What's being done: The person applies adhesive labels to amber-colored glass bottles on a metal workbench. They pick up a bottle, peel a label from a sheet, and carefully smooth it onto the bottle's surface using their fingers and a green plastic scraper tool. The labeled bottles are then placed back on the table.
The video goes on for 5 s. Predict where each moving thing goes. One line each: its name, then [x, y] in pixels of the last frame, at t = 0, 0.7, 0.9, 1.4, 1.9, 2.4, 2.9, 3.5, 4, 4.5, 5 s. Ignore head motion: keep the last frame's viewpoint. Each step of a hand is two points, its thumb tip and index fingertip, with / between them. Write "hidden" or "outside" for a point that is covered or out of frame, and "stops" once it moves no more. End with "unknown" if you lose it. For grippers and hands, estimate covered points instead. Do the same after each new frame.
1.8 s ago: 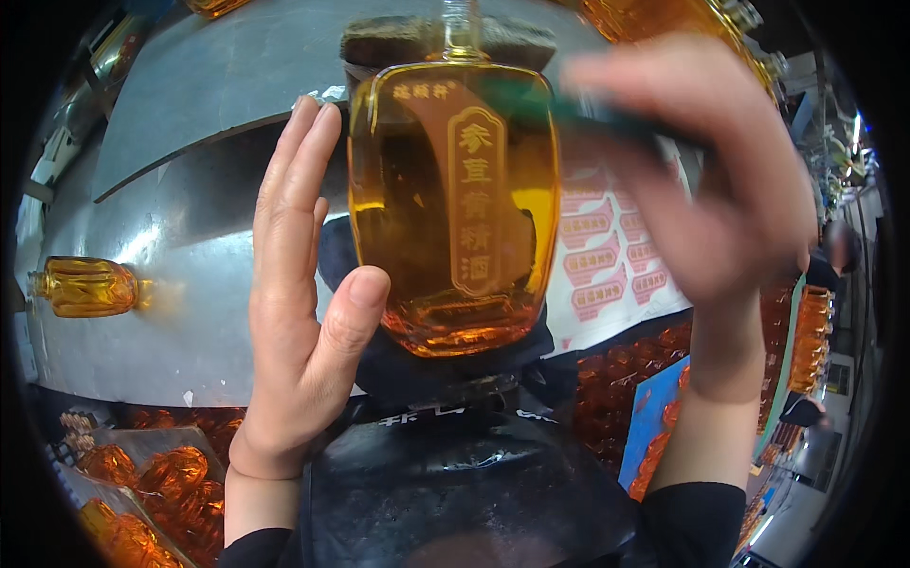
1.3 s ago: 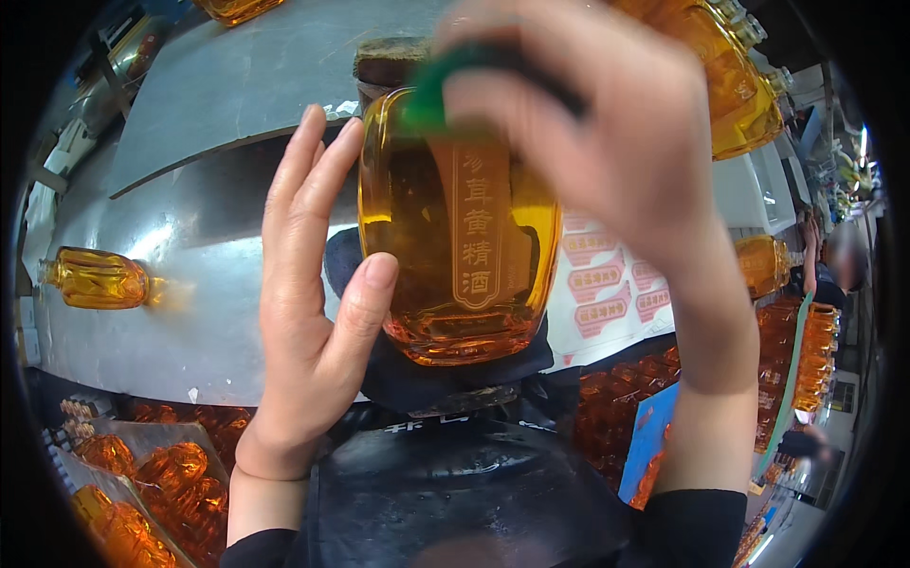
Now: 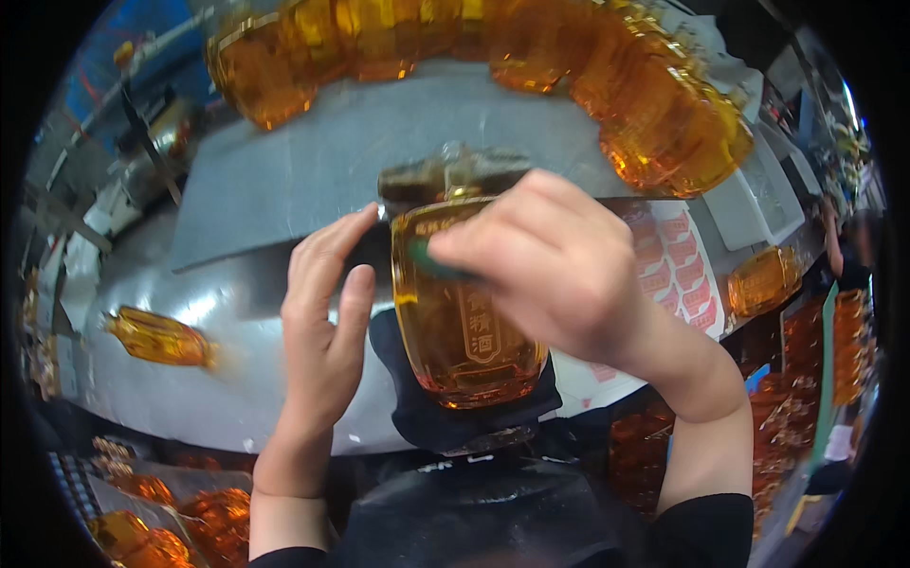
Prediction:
green plastic scraper: [438, 261] [674, 388] [682, 368] [660, 346] [617, 366] [704, 356] [690, 253] [695, 278] [647, 338] [567, 335] [578, 353]
amber glass bottle: [466, 301] [579, 128] [573, 32] [553, 72] stops
amber glass bottle: [159, 338] [159, 338] [159, 338] [159, 338] [159, 338] [193, 372] [456, 311] [492, 301] [469, 305] stops
pink label with gold lettering: hidden hidden hidden hidden hidden hidden [668, 235] [686, 250] [535, 363] [486, 293] [478, 291]
left hand: [369, 269]/[369, 213] outside outside outside [172, 305]/[123, 342] [163, 383]/[168, 353] [382, 294]/[379, 272] [432, 283]/[400, 184] [491, 394]/[426, 278] [469, 340]/[466, 238] [465, 328]/[435, 215]
right hand: [472, 306]/[453, 296] [656, 395]/[680, 380] [667, 369]/[686, 358] [645, 352]/[663, 335] [614, 370]/[621, 354] [707, 302]/[688, 311] [678, 222]/[693, 221] [699, 231]/[703, 235] [563, 300]/[576, 287] [506, 310]/[489, 217] [497, 352]/[481, 214]

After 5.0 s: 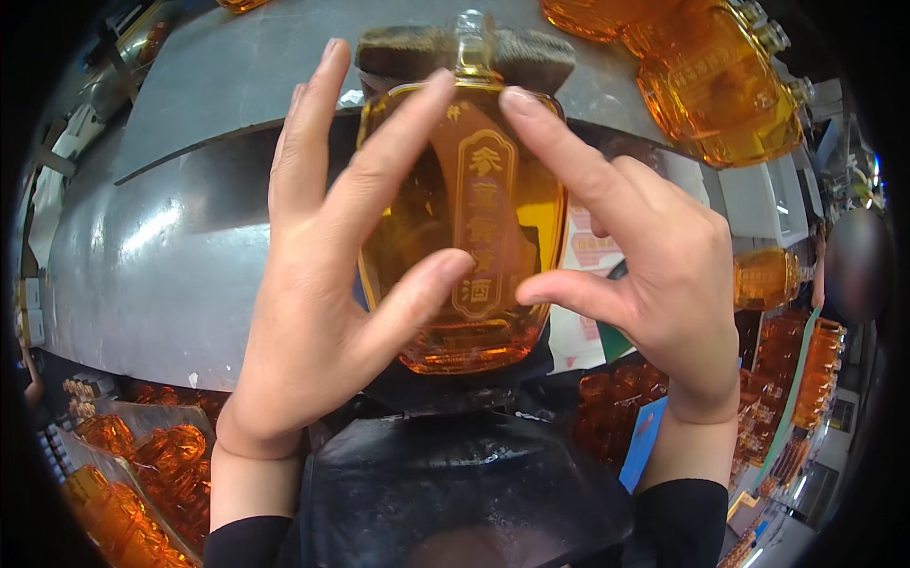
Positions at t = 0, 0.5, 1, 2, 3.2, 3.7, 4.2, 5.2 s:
green plastic scraper: [616, 329] [595, 335] [595, 323] [696, 172] [576, 307] [577, 306] [635, 306] [497, 208]
left hand: [450, 263]/[429, 93] [470, 292]/[447, 125] [468, 289]/[452, 126] [499, 308]/[414, 92] [439, 113]/[418, 24] [437, 118]/[419, 32] [470, 281]/[362, 107] [409, 275]/[316, 124]
right hand: [495, 305]/[500, 100] [478, 312]/[473, 124] [465, 316]/[449, 128] [739, 80]/[664, 63] [497, 296]/[496, 138] [479, 277]/[453, 118] [584, 198]/[589, 98] [574, 210]/[537, 204]

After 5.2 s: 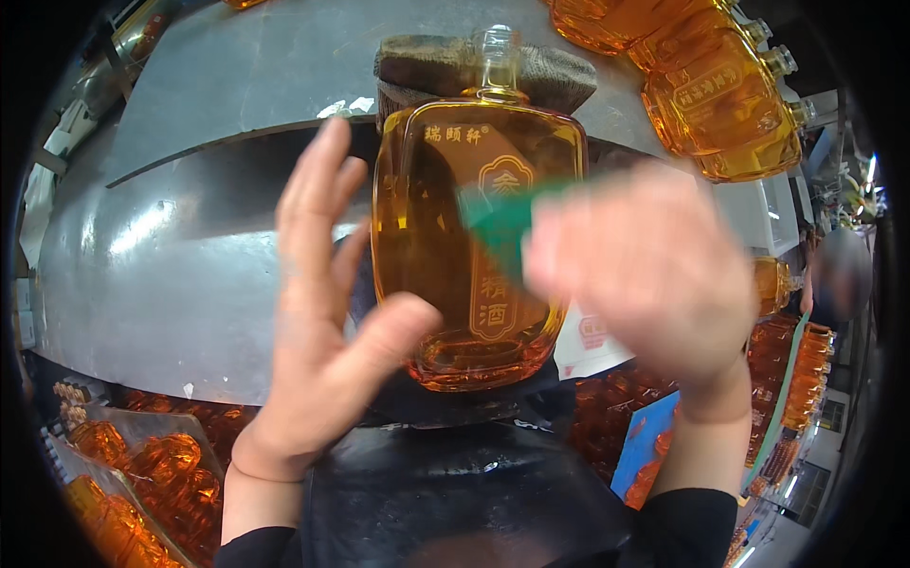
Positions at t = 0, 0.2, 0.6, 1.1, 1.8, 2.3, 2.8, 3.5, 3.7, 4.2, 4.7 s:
green plastic scraper: [512, 227] [560, 243] [491, 349] [433, 412] [628, 399] [642, 357] [676, 319] [651, 284] [636, 305] [609, 350] [695, 269]
amber glass bottle: [478, 241] [478, 241] [478, 241] [478, 241] [478, 241] [447, 236] outside outside outside outside outside
amber glass bottle: hidden hidden hidden hidden hidden hidden hidden hidden hidden [88, 435] [426, 228]
pink label with gold lettering: [498, 234] [498, 234] [498, 234] [498, 234] [498, 234] [465, 256] hidden hidden hidden hidden hidden
left hand: [431, 298]/[327, 133] [347, 263]/[318, 132] [336, 263]/[324, 139] [306, 230]/[314, 133] outside [486, 68]/[444, 48] unknown
right hand: [586, 230]/[553, 226] [596, 297]/[576, 286] [572, 381]/[545, 371] [470, 332]/[437, 315] [602, 405]/[636, 388] [635, 364]/[656, 344] [677, 324]/[683, 302] [643, 291]/[652, 266] [633, 311]/[642, 283] [634, 330]/[625, 313] [695, 229]/[705, 230]

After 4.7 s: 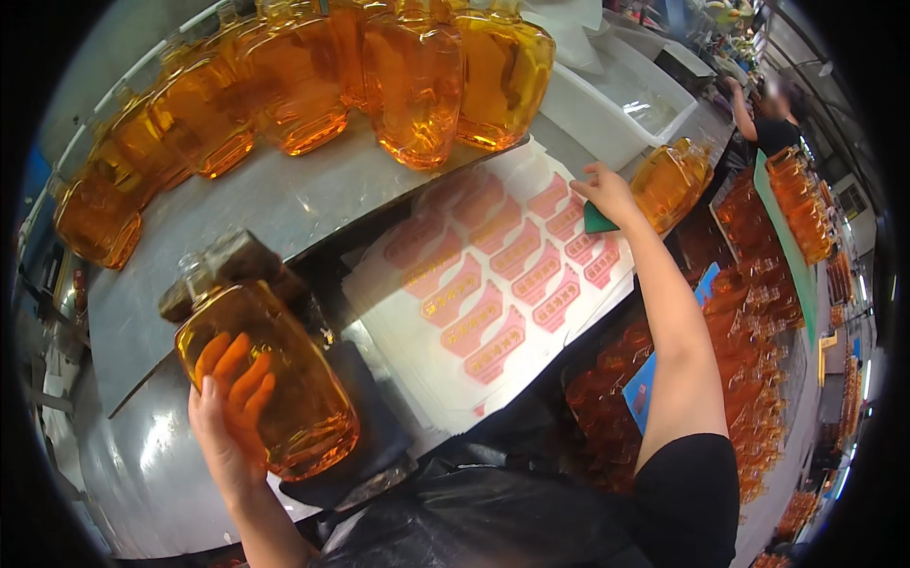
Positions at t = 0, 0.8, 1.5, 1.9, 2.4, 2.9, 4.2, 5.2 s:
green plastic scraper: [599, 217] [581, 210] [305, 345] [319, 432] [318, 425] [326, 424] [163, 273] [263, 486]
pink label with gold lettering: [564, 217] [557, 189] [264, 379] [258, 377] [240, 382] [250, 379] [244, 383] [238, 385]
left hand: [198, 379]/[211, 343] [313, 444]/[293, 381] [293, 433]/[227, 376] [287, 415]/[213, 326] [250, 422]/[174, 332] [295, 416]/[214, 329] [305, 427]/[174, 340] [194, 424]/[170, 359]
right hand: [569, 183]/[585, 174] [565, 166]/[572, 166] [219, 326]/[222, 301] [284, 414]/[211, 337] [282, 420]/[209, 320] [283, 432]/[208, 330] [185, 279]/[160, 263] [271, 424]/[247, 434]

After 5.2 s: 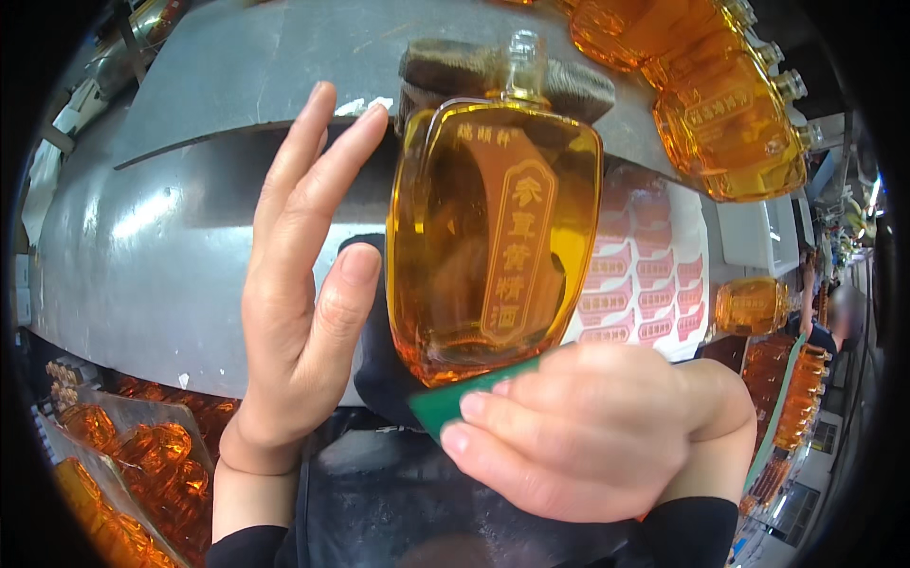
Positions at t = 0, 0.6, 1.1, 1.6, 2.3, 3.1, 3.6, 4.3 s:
green plastic scraper: [455, 402] [633, 352] [601, 348] [682, 209] [462, 164] [553, 410] [586, 381] [498, 29]
left hand: [363, 249]/[370, 123] [460, 287]/[468, 142] [481, 302]/[473, 132] [514, 325]/[480, 142] [338, 249]/[351, 104] [394, 269]/[390, 154] [474, 304]/[476, 160] [314, 76]/[357, 21]
right hand: [522, 317]/[493, 318] [560, 323]/[594, 175] [517, 330]/[531, 161] [717, 171]/[691, 104] [522, 166]/[515, 120] [564, 420]/[567, 390] [528, 322]/[528, 245] [526, 124]/[501, 46]

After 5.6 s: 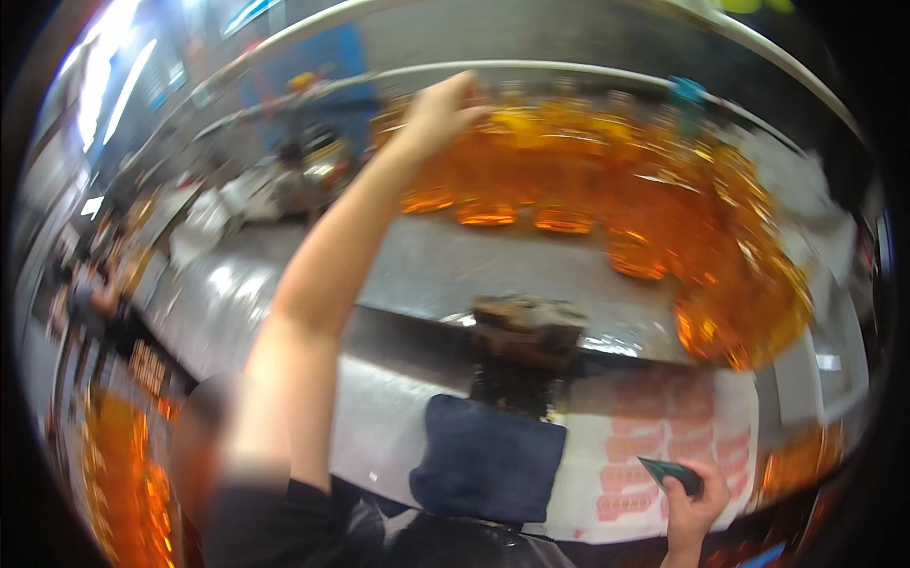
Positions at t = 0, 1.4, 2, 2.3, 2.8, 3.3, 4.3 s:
green plastic scraper: [671, 476] [702, 530] [749, 468] [731, 471] [615, 476] [562, 454] [564, 478]
amber glass bottle: [483, 170] [504, 170] [504, 170] [504, 170] [504, 170] [504, 170] hidden
amber glass bottle: hidden [460, 401] [474, 403] [521, 401] [509, 402] stops
pink label with gold lettering: hidden [736, 443] [736, 443] [744, 446] [540, 447] [525, 398] [518, 400]
left hand: [493, 111]/[478, 94] [408, 361]/[444, 344] [438, 355]/[441, 319] [513, 425]/[531, 374] [479, 476]/[467, 370] [501, 442]/[518, 360] [503, 440]/[509, 341]
right hand: [665, 477]/[681, 465] [720, 472]/[710, 470] [748, 437]/[759, 445] [767, 432]/[764, 440] [569, 412]/[579, 402] [542, 411]/[549, 351] [522, 455]/[532, 361]

